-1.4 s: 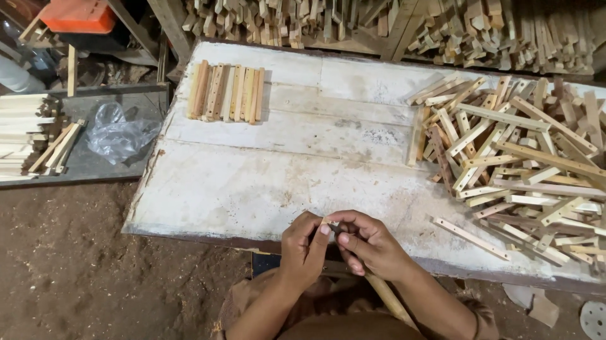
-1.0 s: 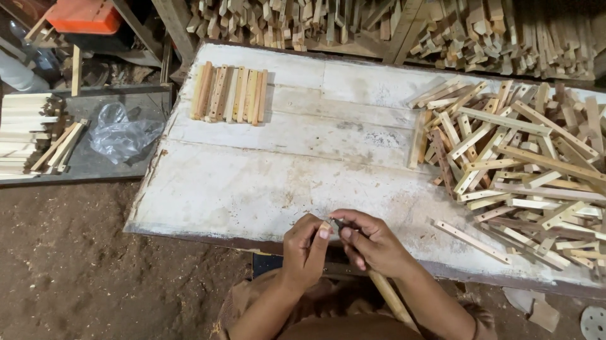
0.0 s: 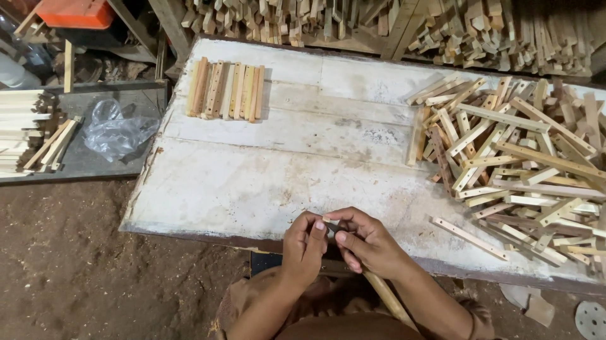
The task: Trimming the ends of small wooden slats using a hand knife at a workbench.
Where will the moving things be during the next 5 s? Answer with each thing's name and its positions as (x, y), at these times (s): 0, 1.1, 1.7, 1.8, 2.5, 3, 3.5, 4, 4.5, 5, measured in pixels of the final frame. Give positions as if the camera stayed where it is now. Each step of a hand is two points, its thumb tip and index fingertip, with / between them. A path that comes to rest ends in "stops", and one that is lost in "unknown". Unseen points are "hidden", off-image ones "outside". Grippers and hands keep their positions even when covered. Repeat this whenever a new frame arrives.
knife with long wooden handle: (376, 283) (390, 269) (382, 281) (382, 281) (394, 280) (386, 285) stops
pale drilled wooden slat: (322, 234) (330, 276) (331, 229) (332, 228) (332, 230) (332, 233) stops
left hand: (321, 223)/(326, 233) (343, 257)/(355, 248) (335, 227)/(336, 206) (336, 228)/(336, 206) (335, 224)/(346, 209) (337, 225)/(335, 224) (342, 228)/(337, 227) (336, 226)/(340, 231) (341, 228)/(341, 234) (341, 229)/(344, 231)
right hand: (338, 236)/(325, 219) (348, 229)/(344, 209) (346, 231)/(338, 213) (347, 231)/(339, 215) (364, 229)/(352, 204) (350, 237)/(339, 219) (353, 234)/(341, 223) (354, 236)/(340, 216) (353, 239)/(339, 220) (355, 241)/(340, 222)

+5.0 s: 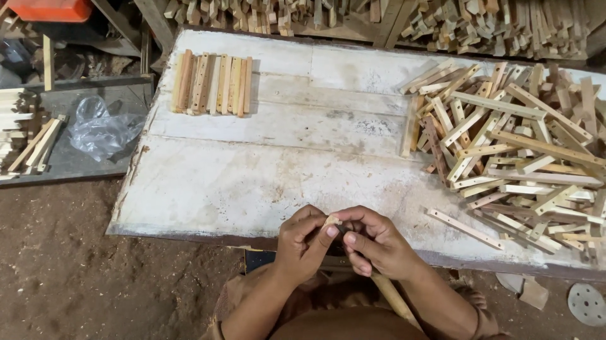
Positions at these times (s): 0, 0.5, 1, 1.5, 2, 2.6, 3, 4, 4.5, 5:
knife with long wooden handle: (383, 283) (382, 283) (381, 286) (383, 285) (390, 271) (375, 244) (294, 138) (251, 110) (372, 203) (478, 291)
pale drilled wooden slat: (328, 232) (330, 231) (327, 235) (328, 232) (330, 235) (318, 239) (243, 118) (203, 83) (208, 86) (208, 86)
left hand: (333, 227)/(337, 228) (330, 223)/(336, 223) (332, 228)/(330, 234) (332, 227)/(329, 226) (336, 232)/(334, 237) (326, 220)/(323, 211) (250, 161)/(234, 152) (202, 114)/(196, 112) (357, 185)/(354, 180) (450, 229)/(450, 219)
right hand: (349, 238)/(333, 219) (348, 237)/(333, 212) (346, 238)/(331, 220) (346, 238)/(332, 218) (359, 218)/(347, 203) (331, 199)/(330, 165) (251, 76)/(259, 53) (204, 50)/(225, 28) (310, 119)/(310, 106) (496, 214)/(460, 178)

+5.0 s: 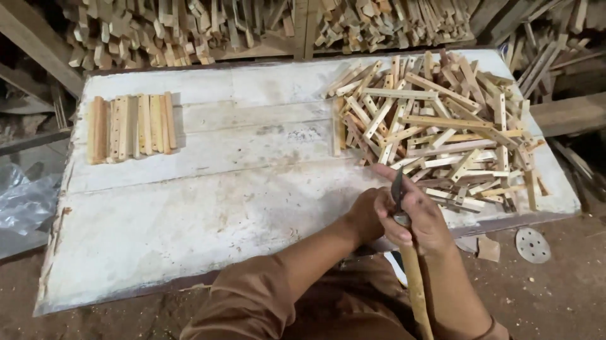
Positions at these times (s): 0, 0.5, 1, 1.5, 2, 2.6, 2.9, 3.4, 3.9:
knife with long wooden handle: (412, 265) (369, 258) (346, 270) (329, 280) stops
pinkish drilled wooden slat: hidden (317, 238) (272, 241) (257, 243) (258, 243) (268, 245) (266, 247) stops
left hand: (393, 212)/(392, 203) (319, 253)/(325, 231) (280, 232)/(283, 217) (266, 236)/(259, 222) (270, 236)/(260, 222) (274, 237)/(275, 234) (272, 238)/(271, 235) stops
right hand: (409, 192)/(378, 166) (327, 211)/(319, 191) (309, 224)/(292, 209) (281, 243)/(270, 221) (287, 238)/(272, 220) (289, 245)/(272, 224) (286, 247)/(271, 229) (287, 248)/(270, 231) (293, 246)/(275, 227)

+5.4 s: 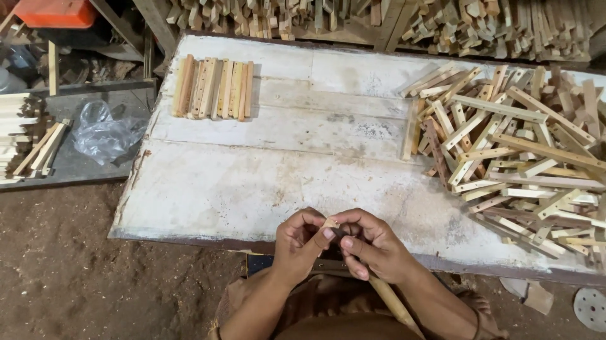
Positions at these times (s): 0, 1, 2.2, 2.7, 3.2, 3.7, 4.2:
left hand: (331, 230)/(327, 228) (331, 231)/(327, 231) (325, 225)/(326, 230) (328, 228)/(329, 234) (328, 228)/(328, 233) (329, 223)/(330, 217) (326, 219)/(323, 213)
right hand: (344, 241)/(331, 224) (344, 241)/(331, 225) (341, 240)/(325, 219) (342, 239)/(327, 225) (343, 239)/(328, 225) (348, 233)/(338, 209) (344, 234)/(336, 222)

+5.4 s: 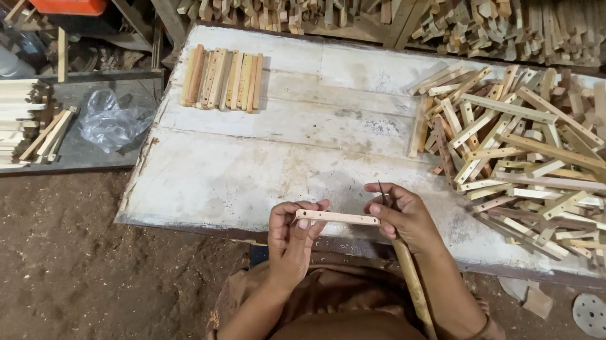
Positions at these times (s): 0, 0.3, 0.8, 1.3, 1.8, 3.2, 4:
knife with long wooden handle: (405, 262) (403, 262) (398, 270) (388, 275) (382, 278) stops
pinkish drilled wooden slat: (337, 218) (336, 220) (340, 246) (326, 221) (330, 224) (328, 231) (328, 230)
left hand: (305, 222)/(300, 212) (299, 226)/(294, 218) (336, 234)/(337, 224) (330, 216)/(335, 202) (334, 222)/(331, 204) (332, 221)/(332, 226) (331, 222)/(337, 234)
right hand: (371, 209)/(367, 191) (371, 206)/(363, 195) (357, 226)/(356, 204) (353, 223)/(342, 200) (346, 228)/(338, 208) (345, 233)/(331, 216) (350, 228)/(341, 205)

